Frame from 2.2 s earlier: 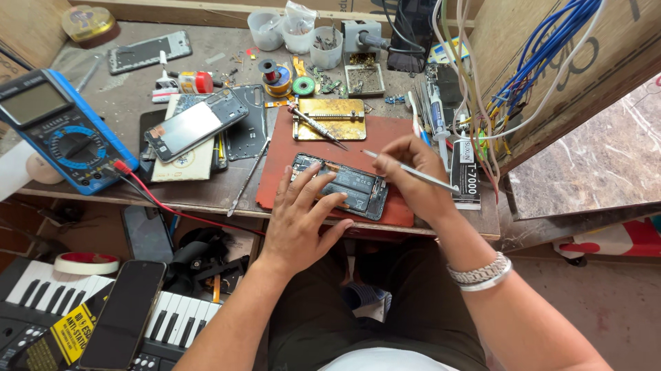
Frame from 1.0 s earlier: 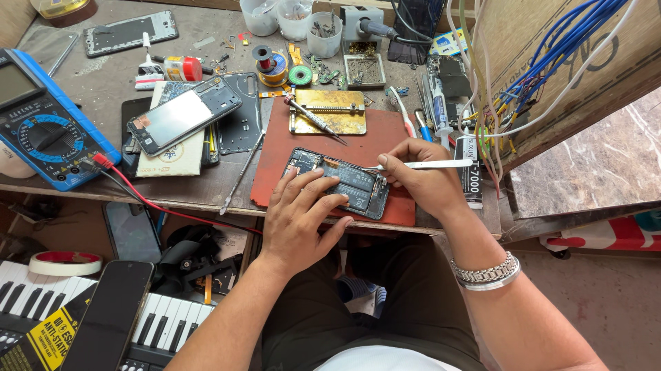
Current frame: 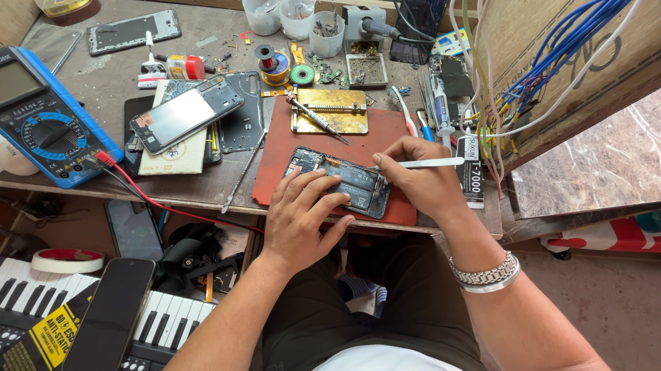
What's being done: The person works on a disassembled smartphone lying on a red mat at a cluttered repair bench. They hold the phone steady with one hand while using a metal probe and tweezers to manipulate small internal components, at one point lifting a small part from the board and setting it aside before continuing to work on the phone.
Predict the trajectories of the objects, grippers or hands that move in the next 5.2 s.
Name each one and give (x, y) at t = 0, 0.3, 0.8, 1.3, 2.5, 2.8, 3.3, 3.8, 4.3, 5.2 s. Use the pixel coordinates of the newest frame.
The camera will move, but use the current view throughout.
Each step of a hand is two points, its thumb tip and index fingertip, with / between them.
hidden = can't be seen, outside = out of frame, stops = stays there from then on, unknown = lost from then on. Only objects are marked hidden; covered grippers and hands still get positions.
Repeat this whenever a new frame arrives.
metal tweezers: (417, 164) (415, 157) (426, 154) (438, 144) (402, 171) (396, 170) (404, 168) (397, 169) (385, 164) (378, 148)
right hand: (378, 158)/(383, 163) (376, 156)/(382, 162) (396, 142)/(386, 141) (431, 116)/(399, 123) (365, 169)/(366, 163) (364, 168)/(367, 165) (368, 165)/(372, 163) (362, 167)/(364, 164) (351, 164)/(352, 157) (344, 154)/(344, 152)

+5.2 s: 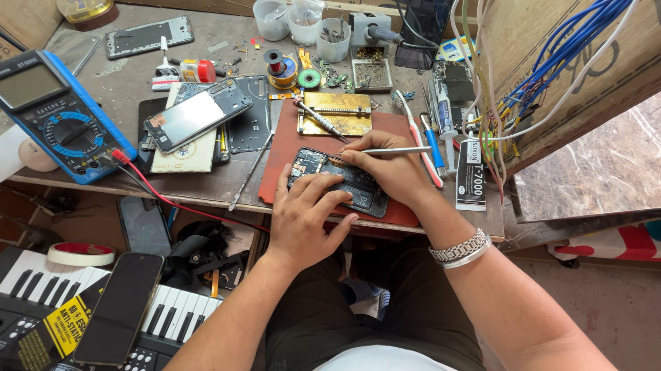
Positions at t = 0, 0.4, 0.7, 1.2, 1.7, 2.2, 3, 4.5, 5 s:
metal tweezers: (382, 151) (397, 164) (392, 165) (397, 164) (394, 162) (396, 156) (442, 153) (389, 163) (388, 168)
right hand: (349, 157)/(349, 154) (359, 163)/(362, 158) (360, 167)/(362, 162) (359, 165)/(361, 161) (357, 166)/(358, 160) (358, 159)/(359, 156) (423, 134)/(401, 137) (360, 166)/(359, 158) (356, 167)/(358, 161)

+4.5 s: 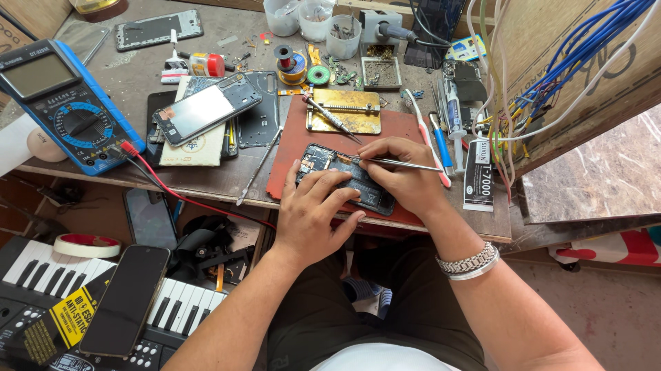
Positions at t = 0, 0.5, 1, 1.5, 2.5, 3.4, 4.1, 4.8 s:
metal tweezers: (396, 162) (394, 167) (387, 164) (397, 159) (391, 169) (387, 161) (388, 141) (389, 145)
right hand: (366, 164)/(365, 156) (362, 165)/(364, 159) (356, 161)/(358, 153) (361, 162)/(364, 155) (359, 164)/(364, 161) (356, 160)/(359, 157) (350, 151)/(357, 150) (349, 151)/(354, 151)

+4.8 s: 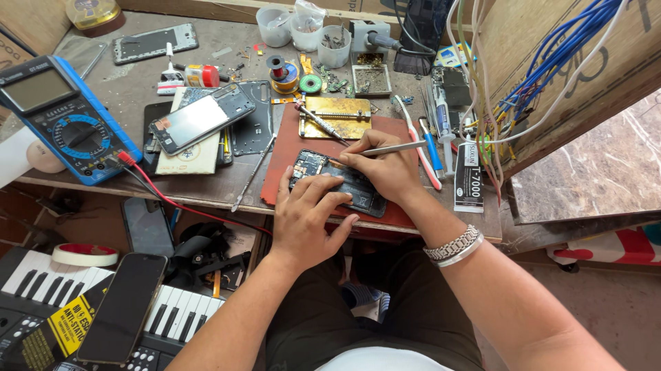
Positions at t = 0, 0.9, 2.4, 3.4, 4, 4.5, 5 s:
metal tweezers: (382, 150) (408, 148) (452, 209) (440, 205) (437, 200) (443, 197) (444, 183)
left hand: (353, 216)/(346, 198) (352, 217)/(345, 197) (347, 219)/(347, 208) (352, 220)/(357, 204) stops
right hand: (343, 157)/(349, 157) (363, 145)/(371, 137) (417, 195)/(418, 186) (408, 184)/(412, 186) (408, 178)/(410, 182) (410, 176)/(410, 180) (411, 170)/(413, 178)

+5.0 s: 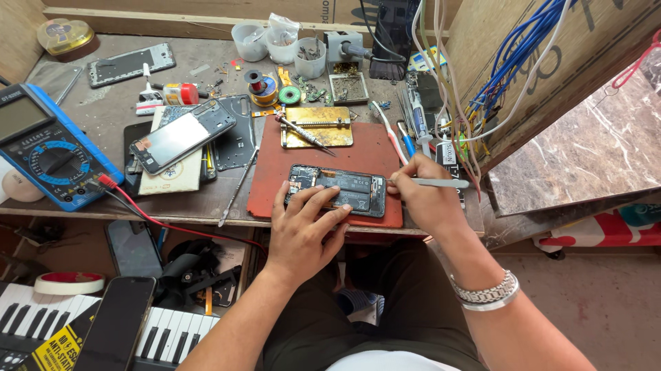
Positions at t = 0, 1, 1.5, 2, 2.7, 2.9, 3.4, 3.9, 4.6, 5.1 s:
metal tweezers: (428, 182) (422, 194) (426, 197) (417, 196) (416, 195) (419, 196) (420, 198) (418, 198) stops
opened smartphone with exposed circuit board: (337, 192) (336, 191) (334, 191) (324, 188) (324, 188) (327, 189) stops
left hand: (342, 226)/(348, 208) (342, 225)/(347, 208) (344, 216)/(342, 194) (371, 180)/(365, 172) (370, 155)/(359, 163) (388, 201)/(386, 191) (383, 226)/(366, 169) (375, 215)/(371, 183) (368, 217)/(370, 207) (363, 221)/(371, 186)

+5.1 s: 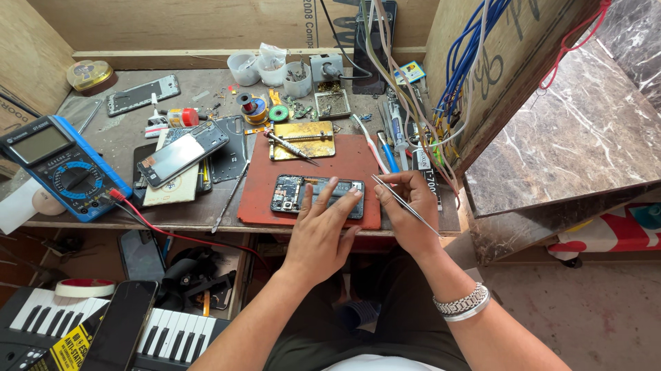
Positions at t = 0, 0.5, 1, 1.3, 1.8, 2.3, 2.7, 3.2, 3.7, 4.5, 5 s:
metal tweezers: (405, 205) (405, 205) (426, 215) (418, 263) (440, 254) (421, 218) (373, 175) (377, 176) (372, 164) (381, 152) (373, 169)
left hand: (354, 227)/(358, 193) (358, 228)/(360, 230) (357, 258)/(359, 249) (358, 258)/(355, 247) (356, 269)/(349, 276) (335, 244)/(335, 234) (346, 243)/(346, 221) (348, 243)/(348, 220) stops
right hand: (379, 189)/(385, 180) (379, 190)/(385, 182) (400, 193)/(400, 191) (379, 252)/(380, 252) (421, 234)/(405, 244) (383, 215)/(383, 201) (341, 178)/(339, 171) (350, 180)/(350, 177) (337, 176)/(338, 171) (337, 161)/(339, 160) (338, 176)/(340, 172)

